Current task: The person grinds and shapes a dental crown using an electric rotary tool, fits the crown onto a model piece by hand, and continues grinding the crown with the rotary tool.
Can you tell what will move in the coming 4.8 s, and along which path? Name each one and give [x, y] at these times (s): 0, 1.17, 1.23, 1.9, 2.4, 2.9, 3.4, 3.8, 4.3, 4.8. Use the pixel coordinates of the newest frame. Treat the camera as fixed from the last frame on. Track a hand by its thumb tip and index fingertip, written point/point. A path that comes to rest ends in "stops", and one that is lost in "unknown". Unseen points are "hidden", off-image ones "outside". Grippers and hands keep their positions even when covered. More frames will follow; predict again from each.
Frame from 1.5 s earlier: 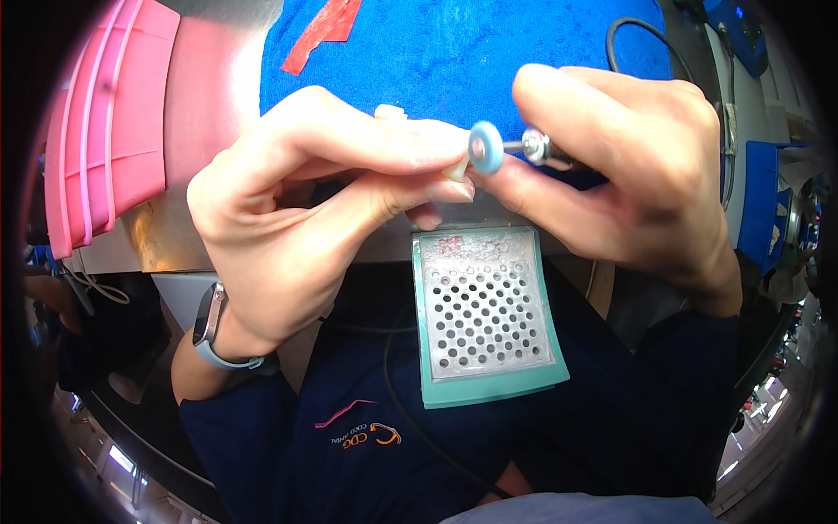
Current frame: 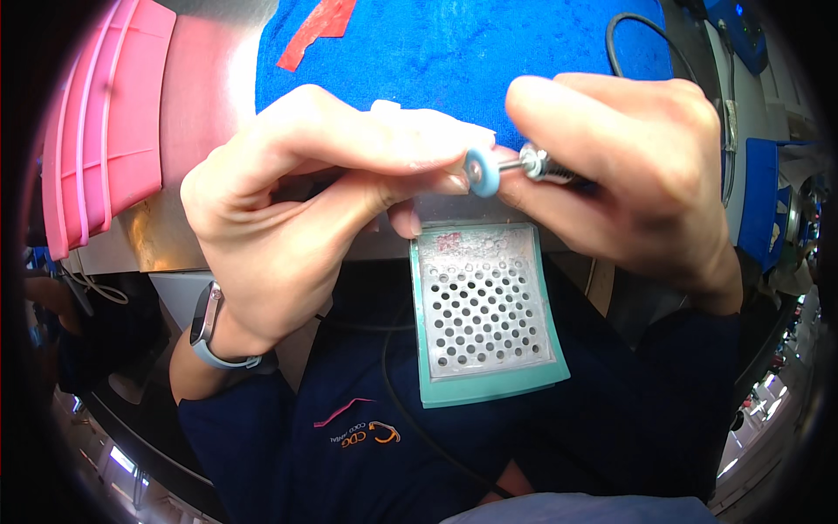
electric rotary tool with blue wheel: [550, 166] [555, 171] [559, 153] [555, 165] [552, 171] [576, 143] [564, 137] [551, 152] [545, 151] [552, 148]
small white dental crown: [456, 176] [460, 176] [462, 167] [460, 174] [457, 171] [450, 148] [454, 146] [462, 158] stops
left hand: [411, 156]/[401, 149] [406, 159]/[395, 152] [407, 158]/[396, 151] [421, 172]/[416, 158] [413, 167]/[406, 153] [419, 161]/[403, 126] [417, 156]/[391, 130] [413, 161]/[403, 154] stops
right hand: [522, 165]/[527, 126] [519, 164]/[527, 120] [522, 164]/[529, 120] [515, 164]/[542, 131] [524, 166]/[529, 126] [505, 152]/[542, 122] [513, 140]/[543, 114] [507, 159]/[530, 126] [525, 156]/[538, 118] [533, 159]/[542, 119]

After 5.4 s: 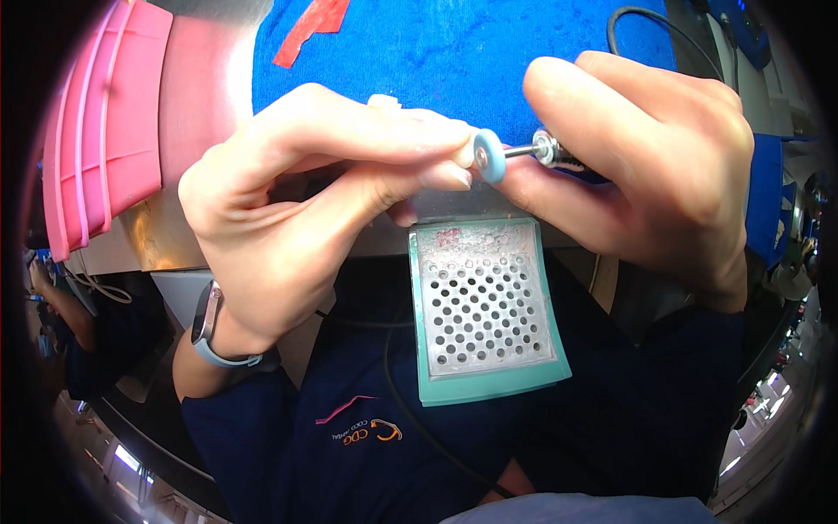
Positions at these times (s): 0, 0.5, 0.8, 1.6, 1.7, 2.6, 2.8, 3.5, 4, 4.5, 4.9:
electric rotary tool with blue wheel: [558, 153] [548, 156] [539, 163] [582, 136] [570, 145] [551, 157] [551, 150] [546, 156] [548, 144] [543, 163] [548, 167]
small white dental crown: [465, 155] [459, 155] [452, 156] [447, 142] [437, 148] [456, 161] [455, 160] [447, 160] [446, 161] [444, 162] [453, 161]
left hand: [417, 163]/[416, 146] [406, 160]/[411, 145] [400, 155]/[413, 142] [419, 168]/[417, 115] [415, 165]/[410, 118] [414, 163]/[385, 151] [406, 161]/[374, 157] [389, 153]/[358, 150] [380, 145]/[345, 150] [386, 155]/[358, 157] [392, 148]/[364, 150]
right hand: [538, 156]/[550, 108] [533, 161]/[533, 107] [529, 170]/[522, 113] [507, 150]/[561, 125] [495, 153]/[547, 134] [510, 153]/[535, 110] [501, 153]/[524, 105] [509, 158]/[520, 106] [501, 149]/[526, 110] [509, 161]/[520, 115] [513, 166]/[524, 117]

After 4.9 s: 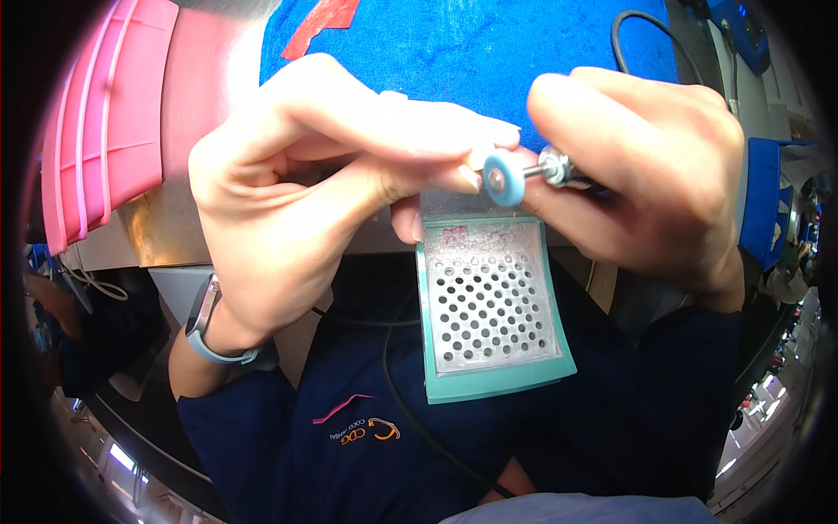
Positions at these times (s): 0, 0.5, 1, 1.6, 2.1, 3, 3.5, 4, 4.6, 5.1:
electric rotary tool with blue wheel: [564, 170] [560, 160] [561, 160] [589, 147] [583, 134] [554, 156] [557, 165] [574, 130] [568, 142] [569, 131]
small white dental crown: [475, 159] [466, 160] [464, 157] [452, 127] [460, 128] [460, 150] [465, 151] [469, 146] stops
left hand: [414, 142]/[386, 141] [414, 155]/[391, 152] [410, 147]/[391, 150] [411, 135]/[392, 108] [423, 150]/[414, 86] [421, 151]/[393, 132] [424, 150]/[407, 126] [418, 152]/[409, 131] [417, 156]/[408, 135] [416, 153]/[407, 121]
right hand: [528, 168]/[545, 119] [516, 157]/[541, 118] [524, 169]/[538, 122] [511, 150]/[558, 130] [515, 138]/[558, 118] [522, 155]/[532, 106] [523, 160]/[534, 111] [523, 146]/[562, 101] [542, 162]/[550, 112] [533, 148]/[551, 103]

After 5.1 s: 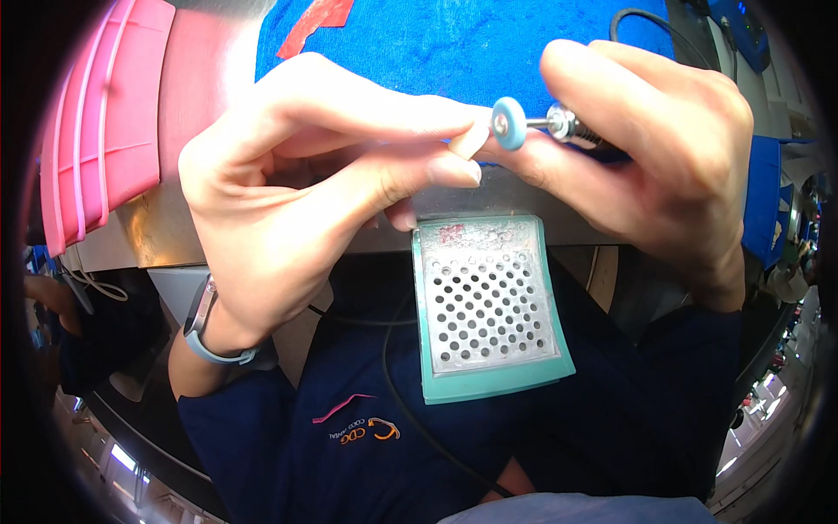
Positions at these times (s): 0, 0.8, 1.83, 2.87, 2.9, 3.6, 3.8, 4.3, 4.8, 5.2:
electric rotary tool with blue wheel: [576, 128] [563, 158] hidden [509, 7] stops
small white dental crown: [470, 141] [466, 148] [425, 78] [429, 109] [427, 107] [443, 117] [446, 101] [442, 104] [447, 115] [437, 89]
small yellowish tooth model piece: hidden hidden [455, 80] [457, 103] [456, 101] [461, 114] [465, 125] [464, 128] [466, 143] [457, 109]
left hand: [420, 151]/[411, 118] [422, 162]/[419, 127] [397, 109]/[369, 52] [393, 139]/[371, 82] [395, 141]/[372, 83] [397, 150]/[389, 107] [397, 132]/[391, 70] [428, 188]/[432, 81] [421, 173]/[429, 96] [422, 137]/[435, 50]
right hand: [539, 146]/[558, 100] [528, 153]/[553, 116] [506, 87]/[474, 40] [496, 123]/[483, 77] [495, 123]/[479, 77] [492, 98]/[477, 99] [483, 126]/[438, 94] [491, 159]/[446, 94] [495, 159]/[456, 108] [491, 126]/[429, 102]

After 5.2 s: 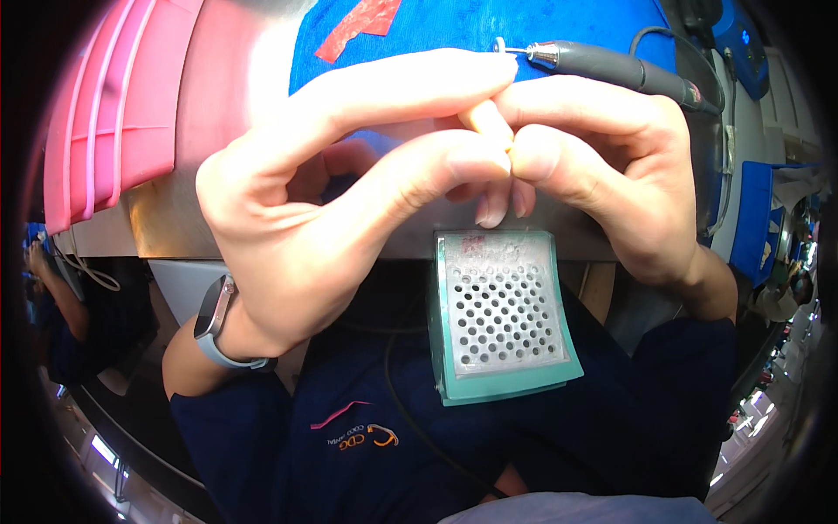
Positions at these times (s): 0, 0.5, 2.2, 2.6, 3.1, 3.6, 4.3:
small white dental crown: [483, 115] [495, 125] [485, 122] [494, 114] [504, 132] [520, 155] [519, 150]
small yellowish tooth model piece: [499, 135] [505, 146] [506, 136] [511, 131] [512, 145] [536, 173] [512, 168]
left hand: [469, 157]/[484, 80] [478, 159]/[479, 52] [462, 158]/[466, 85] [460, 136]/[480, 63] [470, 149]/[498, 92] [443, 179]/[483, 126] [439, 149]/[485, 116]
right hand: [527, 153]/[470, 124] [529, 168]/[478, 142] [528, 165]/[500, 114] [524, 164]/[488, 102] [518, 178]/[469, 123] [529, 212]/[510, 139] [528, 191]/[513, 147]

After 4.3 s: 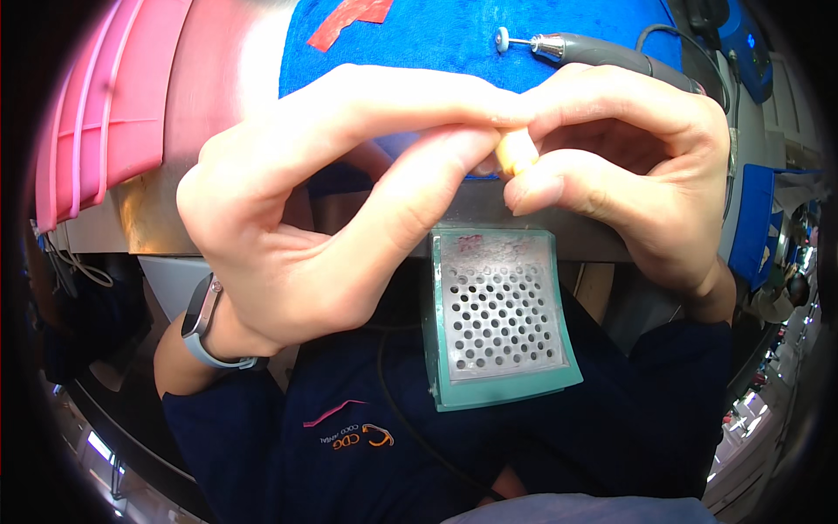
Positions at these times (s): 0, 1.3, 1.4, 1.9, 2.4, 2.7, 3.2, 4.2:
electric rotary tool with blue wheel: [608, 55] [608, 55] [608, 55] [608, 55] [608, 55] [608, 55] [651, 83] [601, 144]
small white dental crown: [520, 141] [515, 141] [513, 139] [508, 145] [437, 76] [463, 89] [483, 113] [496, 146]
small yellowish tooth model piece: [513, 160] [533, 165] [531, 163] [525, 168] [514, 89] [481, 102] stops
left hand: [433, 139]/[484, 103] [466, 160]/[511, 86] [465, 173]/[505, 91] [459, 170]/[478, 98] [416, 101]/[416, 38] [439, 113]/[449, 40] [453, 128]/[449, 66] [451, 162]/[445, 105]
right hand: [529, 186]/[513, 138] [535, 209]/[500, 144] [536, 222]/[499, 148] [533, 209]/[514, 159] [535, 126]/[495, 95] [550, 84]/[545, 38] [569, 100]/[594, 42] [526, 149]/[582, 115]

